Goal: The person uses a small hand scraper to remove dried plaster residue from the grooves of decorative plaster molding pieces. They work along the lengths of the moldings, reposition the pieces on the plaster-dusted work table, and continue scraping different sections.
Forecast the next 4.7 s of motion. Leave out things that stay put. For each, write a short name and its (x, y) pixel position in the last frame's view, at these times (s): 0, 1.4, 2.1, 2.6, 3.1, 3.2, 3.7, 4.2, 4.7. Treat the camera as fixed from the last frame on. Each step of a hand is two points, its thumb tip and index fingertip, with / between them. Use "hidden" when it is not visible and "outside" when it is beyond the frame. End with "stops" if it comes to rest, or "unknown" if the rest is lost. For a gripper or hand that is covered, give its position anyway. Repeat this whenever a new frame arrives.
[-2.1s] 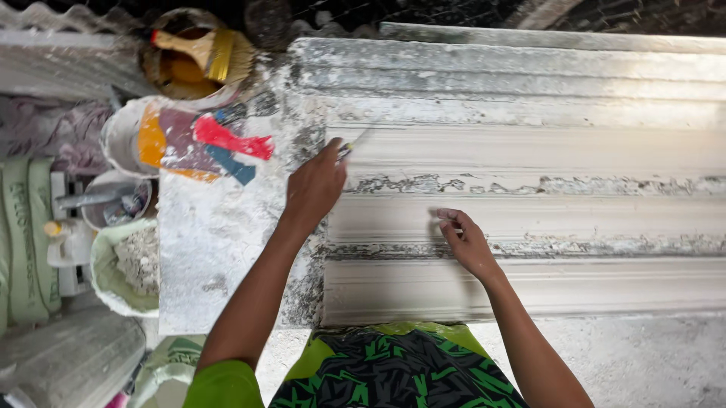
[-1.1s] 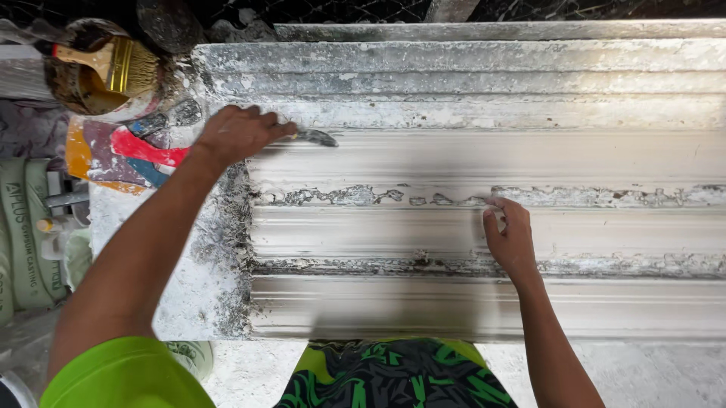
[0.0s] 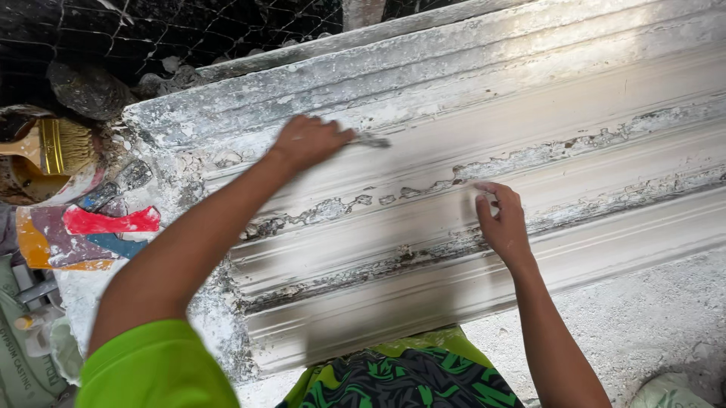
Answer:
small metal hand scraper: (353, 138) (671, 43) outside outside outside outside outside outside outside
left hand: (327, 141)/(343, 137) (656, 44)/(665, 36) outside outside outside outside outside outside outside
right hand: (479, 198)/(478, 186) outside outside outside outside outside outside outside outside

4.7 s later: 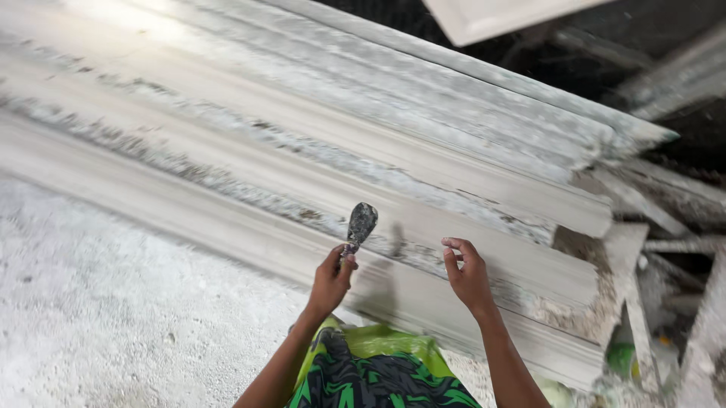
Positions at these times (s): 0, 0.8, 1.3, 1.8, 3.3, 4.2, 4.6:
small metal hand scraper: (353, 243) (127, 322) outside outside outside outside outside
left hand: (352, 257)/(352, 247) (138, 333)/(142, 328) (2, 223)/(7, 214) outside outside outside outside
right hand: (447, 250)/(445, 241) (201, 263)/(204, 258) (75, 193)/(79, 190) (17, 84)/(25, 80) outside outside outside

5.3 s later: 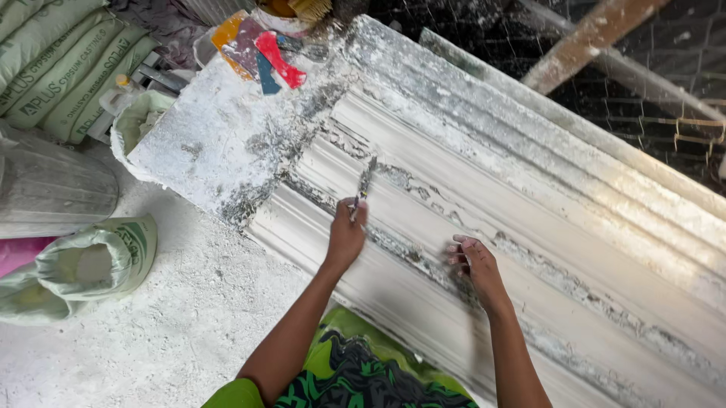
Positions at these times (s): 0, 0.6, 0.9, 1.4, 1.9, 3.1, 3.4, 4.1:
small metal hand scraper: (361, 192) (343, 150) (346, 142) (345, 141) (362, 149) (376, 151) stops
left hand: (365, 203)/(360, 201) (331, 158)/(340, 143) (331, 146)/(336, 146) (334, 150)/(346, 150) (345, 149)/(355, 150) (361, 151)/(368, 155) stops
right hand: (467, 243)/(455, 241) (439, 264)/(437, 260) (418, 278)/(418, 278) (421, 305)/(420, 300) (416, 297)/(414, 293) (400, 290)/(399, 287) (398, 300)/(399, 295) (407, 292)/(406, 287)

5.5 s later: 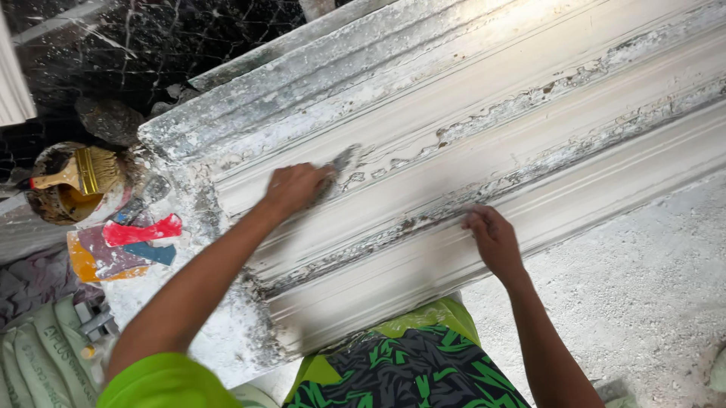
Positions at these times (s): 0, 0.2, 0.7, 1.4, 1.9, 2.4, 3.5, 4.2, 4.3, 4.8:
small metal hand scraper: (332, 170) (345, 162) (344, 165) (358, 161) (392, 142) (420, 128) (467, 100) (513, 88) stops
left hand: (326, 180)/(334, 172) (330, 177)/(338, 168) (331, 185)/(337, 172) (353, 178)/(364, 163) (387, 155)/(396, 148) (411, 138)/(422, 130) (465, 109)/(455, 98) (500, 98)/(501, 83) (497, 100)/(497, 86) (495, 104)/(501, 85)
right hand: (473, 218)/(466, 212) (508, 201)/(500, 201) (531, 168)/(522, 166) (533, 183)/(541, 176) (520, 193)/(522, 185) (545, 187)/(543, 179) (640, 73)/(643, 59) (639, 46)/(639, 55) stops

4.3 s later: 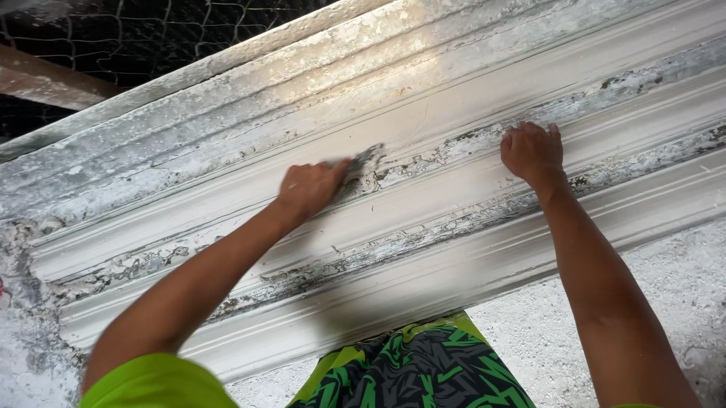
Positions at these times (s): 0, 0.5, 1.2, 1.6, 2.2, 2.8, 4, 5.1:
small metal hand scraper: (352, 165) (363, 163) (401, 147) (385, 155) (453, 128) (492, 112) (552, 87) (619, 70)
left hand: (340, 177)/(347, 160) (344, 178)/(356, 157) (384, 165)/(397, 140) (375, 165)/(381, 146) (444, 137)/(451, 113) (485, 125)/(479, 108) (548, 95)/(542, 79) (607, 87)/(606, 64)
right hand: (503, 129)/(508, 133) (503, 125)/(509, 135) (502, 128)/(505, 134) (501, 130)/(504, 137) (562, 119)/(558, 117) (615, 96)/(613, 98) (665, 81)/(655, 78) outside

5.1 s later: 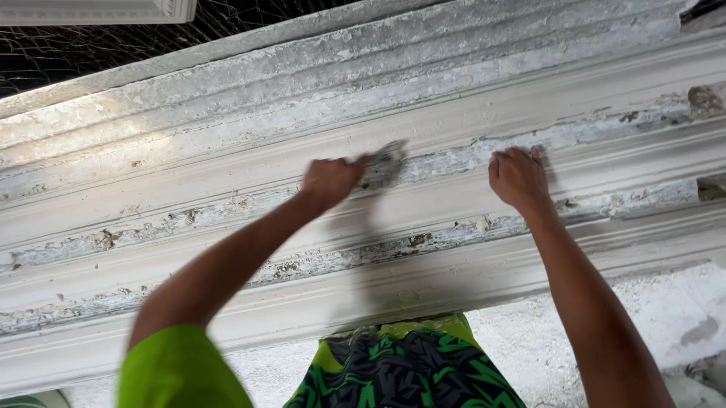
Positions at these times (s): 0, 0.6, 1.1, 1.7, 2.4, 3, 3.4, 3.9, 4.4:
small metal hand scraper: (370, 162) (361, 161) (372, 157) (418, 145) (391, 149) (433, 142) (436, 147) (472, 145) (486, 140)
left hand: (353, 177)/(362, 154) (340, 173)/(352, 153) (357, 173)/(371, 148) (389, 162)/(406, 140) (390, 157)/(399, 139) (419, 156)/(421, 137) (428, 160)/(435, 139) (453, 166)/(454, 143) (471, 160)/(476, 137)
right hand: (493, 159)/(494, 157) (492, 155)/(494, 155) (491, 157)/(493, 153) (489, 155)/(491, 152) (483, 160)/(486, 160) (558, 149)/(553, 144) (598, 137)/(597, 134) (613, 129)/(611, 130) (614, 126)/(612, 132)

